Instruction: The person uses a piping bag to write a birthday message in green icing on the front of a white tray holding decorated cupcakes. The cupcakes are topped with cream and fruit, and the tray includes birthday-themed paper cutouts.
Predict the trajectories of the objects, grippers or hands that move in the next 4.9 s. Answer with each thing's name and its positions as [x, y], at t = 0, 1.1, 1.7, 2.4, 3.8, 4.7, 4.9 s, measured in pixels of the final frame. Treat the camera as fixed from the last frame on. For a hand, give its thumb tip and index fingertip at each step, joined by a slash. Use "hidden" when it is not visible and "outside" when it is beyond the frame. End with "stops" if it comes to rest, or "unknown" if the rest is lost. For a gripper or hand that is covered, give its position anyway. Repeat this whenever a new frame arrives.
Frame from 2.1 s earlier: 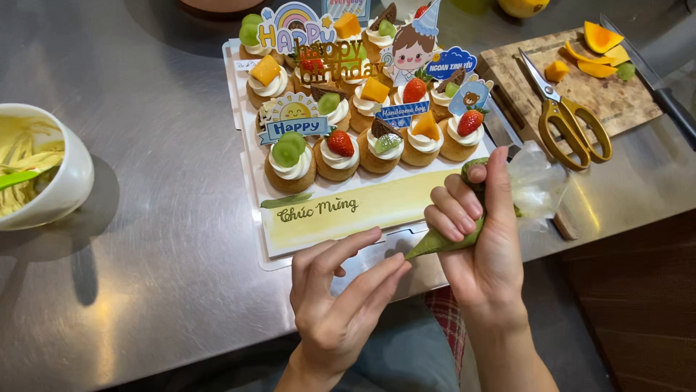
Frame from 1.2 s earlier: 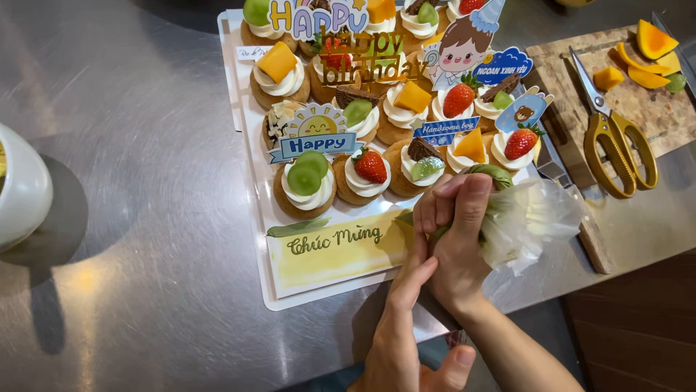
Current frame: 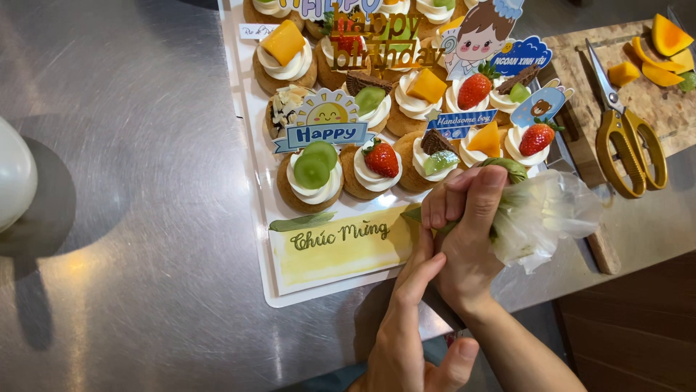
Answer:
left hand: [470, 340]/[438, 256] [467, 342]/[436, 254] [467, 345]/[436, 256] [468, 347]/[441, 257] [472, 355]/[443, 262] [468, 359]/[439, 263] [466, 361]/[439, 264]

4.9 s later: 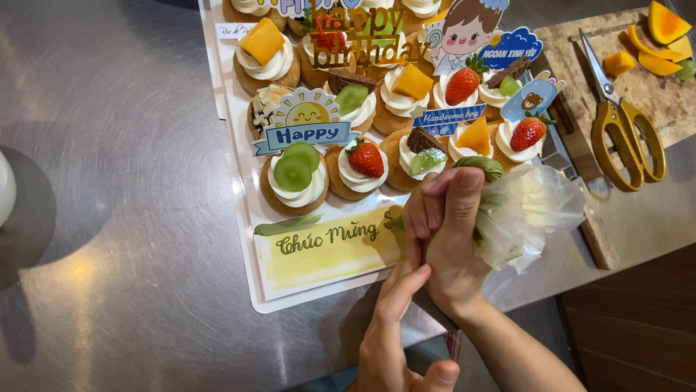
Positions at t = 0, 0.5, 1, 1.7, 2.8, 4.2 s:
piping bag of green icing: [489, 209] [493, 210] [496, 209] [499, 207] [561, 217] [524, 195]
left hand: [448, 370]/[425, 266] [452, 370]/[426, 263] [454, 368]/[427, 264] [455, 373]/[428, 266] [455, 334]/[443, 297] [504, 373]/[458, 266]
right hand: [475, 173]/[434, 198] [481, 174]/[436, 195] [486, 173]/[440, 194] [486, 171]/[442, 195] [591, 180]/[525, 195] [515, 153]/[470, 179]

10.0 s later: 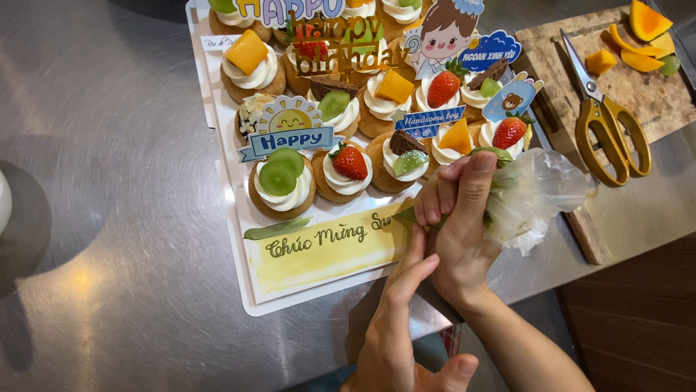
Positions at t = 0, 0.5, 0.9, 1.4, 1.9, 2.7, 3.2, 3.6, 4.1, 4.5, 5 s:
piping bag of green icing: [496, 197] [497, 198] [498, 198] [498, 199] [500, 198] [482, 204] [480, 199] [577, 235] [593, 300] [622, 233] [521, 197]
left hand: [467, 361]/[432, 257] [469, 363]/[431, 258] [470, 363]/[431, 258] [473, 366]/[432, 260] [473, 365]/[432, 256] [452, 352]/[424, 255] [453, 355]/[422, 256] [444, 339]/[443, 329] [484, 373]/[478, 376] [500, 378]/[486, 349] [501, 365]/[456, 272]
right hand: [489, 157]/[449, 179] [491, 158]/[449, 182] [490, 159]/[449, 182] [490, 160]/[450, 184] [491, 159]/[451, 181] [470, 170]/[434, 189] [465, 167]/[429, 189] [602, 190]/[538, 212] [611, 236]/[572, 285] [636, 188]/[556, 207] [516, 157]/[469, 183]

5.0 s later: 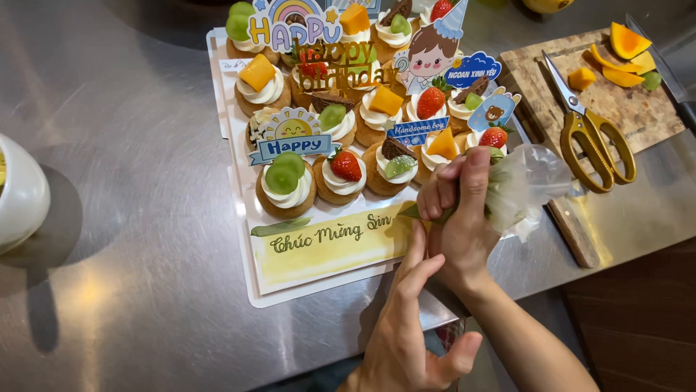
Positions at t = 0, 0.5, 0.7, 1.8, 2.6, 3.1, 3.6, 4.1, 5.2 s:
piping bag of green icing: [494, 189] [477, 190] stops
left hand: [475, 335]/[438, 257] [464, 325]/[431, 254] [463, 327]/[429, 254] [466, 322]/[431, 251] [466, 323]/[429, 250] [464, 321]/[429, 251] [465, 324]/[431, 252] [464, 328]/[431, 257] [465, 330]/[430, 256]
right hand: [487, 154]/[450, 180] [463, 157]/[434, 182] [462, 156]/[433, 182] [471, 156]/[438, 178] stops

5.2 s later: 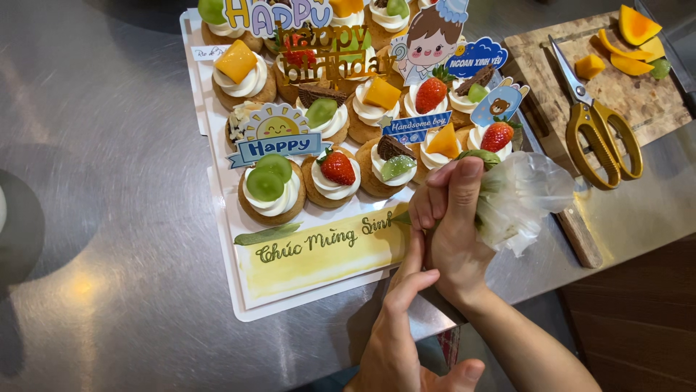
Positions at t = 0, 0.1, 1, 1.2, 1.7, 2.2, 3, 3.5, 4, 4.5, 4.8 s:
piping bag of green icing: [486, 198] [487, 199] [488, 198] [490, 197] [490, 199] [495, 197] [602, 260] [573, 339] [554, 294] [564, 198] [525, 195]
left hand: [474, 365]/[432, 271] [475, 364]/[433, 270] [477, 369]/[435, 273] [479, 370]/[438, 274] [482, 373]/[436, 276] [484, 371]/[439, 273] [451, 347]/[434, 316] outside [450, 359]/[450, 360] [535, 365]/[497, 291] [507, 338]/[469, 271]
right hand: [476, 163]/[435, 185] [477, 162]/[436, 184] [480, 162]/[438, 185] [481, 162]/[437, 186] [480, 163]/[438, 187] [484, 162]/[441, 184] [647, 205]/[575, 231] [597, 277]/[551, 317] [570, 231]/[538, 268] [574, 166]/[509, 190] [516, 158]/[471, 188]

